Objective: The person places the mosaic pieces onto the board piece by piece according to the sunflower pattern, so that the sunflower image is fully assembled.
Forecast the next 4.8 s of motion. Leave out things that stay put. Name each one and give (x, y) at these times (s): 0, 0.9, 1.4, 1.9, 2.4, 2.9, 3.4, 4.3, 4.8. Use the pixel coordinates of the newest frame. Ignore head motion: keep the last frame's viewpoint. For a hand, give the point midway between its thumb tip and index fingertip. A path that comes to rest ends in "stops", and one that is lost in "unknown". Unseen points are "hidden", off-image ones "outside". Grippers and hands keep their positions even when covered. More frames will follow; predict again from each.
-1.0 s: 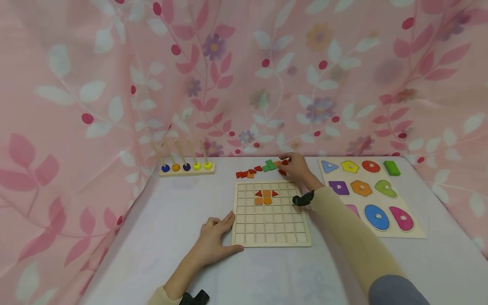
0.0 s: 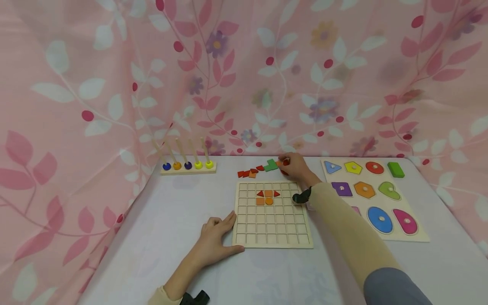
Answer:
orange square mosaic tile: (280, 164) (279, 165) (277, 192) (278, 202) stops
right hand: (278, 162) (276, 165) (276, 193) (277, 203) (277, 203) (277, 202) (277, 202) (277, 200) (268, 179)

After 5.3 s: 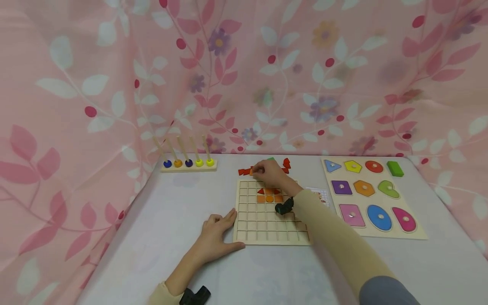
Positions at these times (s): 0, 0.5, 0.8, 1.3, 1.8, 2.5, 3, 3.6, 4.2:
orange square mosaic tile: (252, 174) (253, 173) (252, 173) (252, 173) (255, 174) (271, 205) stops
right hand: (251, 174) (252, 173) (251, 174) (250, 174) (254, 176) (268, 208) stops

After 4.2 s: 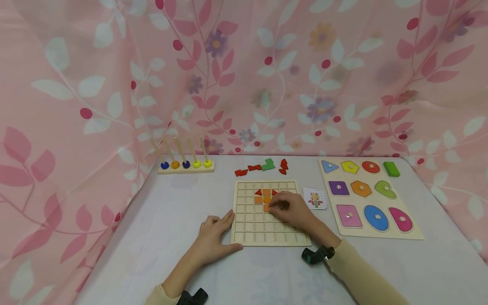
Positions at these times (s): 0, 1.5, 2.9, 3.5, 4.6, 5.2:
red wedge mosaic tile: (244, 172) (245, 172) (250, 169) (274, 202) (276, 206) (276, 207)
right hand: (267, 209) (243, 171) (247, 172) (272, 205) stops

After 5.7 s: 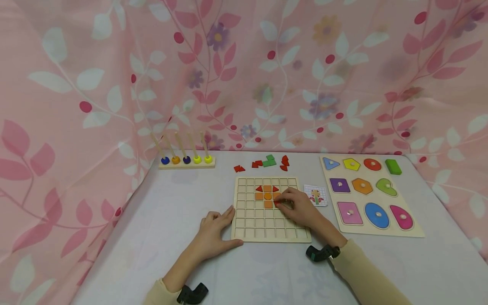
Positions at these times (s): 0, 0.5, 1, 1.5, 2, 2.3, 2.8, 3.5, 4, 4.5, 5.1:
red wedge mosaic tile: (242, 169) (242, 169) (242, 169) (242, 169) (242, 169) (241, 168) (242, 168) (248, 184) (258, 202) stops
right hand: (274, 205) (274, 205) (274, 191) (252, 171) (240, 170) (238, 169) (239, 170) (246, 186) (256, 204) stops

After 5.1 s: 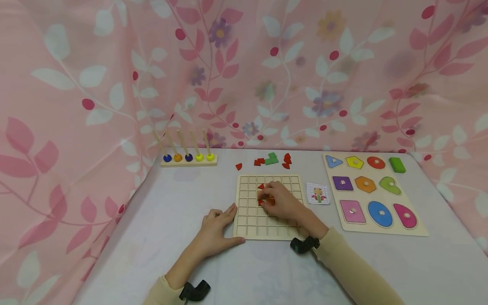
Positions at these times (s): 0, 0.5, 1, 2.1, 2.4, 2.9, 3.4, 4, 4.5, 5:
right hand: (258, 205) (257, 204) (259, 204) (260, 203) (259, 204) (259, 203) (284, 174) (283, 163) (274, 161) (272, 162)

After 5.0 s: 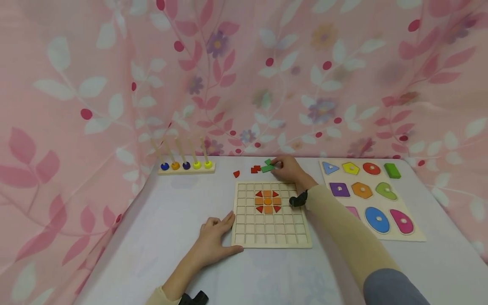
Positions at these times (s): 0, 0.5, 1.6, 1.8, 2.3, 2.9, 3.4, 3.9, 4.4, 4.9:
green square mosaic tile: (271, 167) (271, 168) (273, 178) (274, 189) (274, 204) (269, 218) stops
right hand: (269, 168) (269, 169) (272, 179) (274, 192) (275, 207) (268, 222) (269, 222) (268, 222) (269, 222) (269, 185)

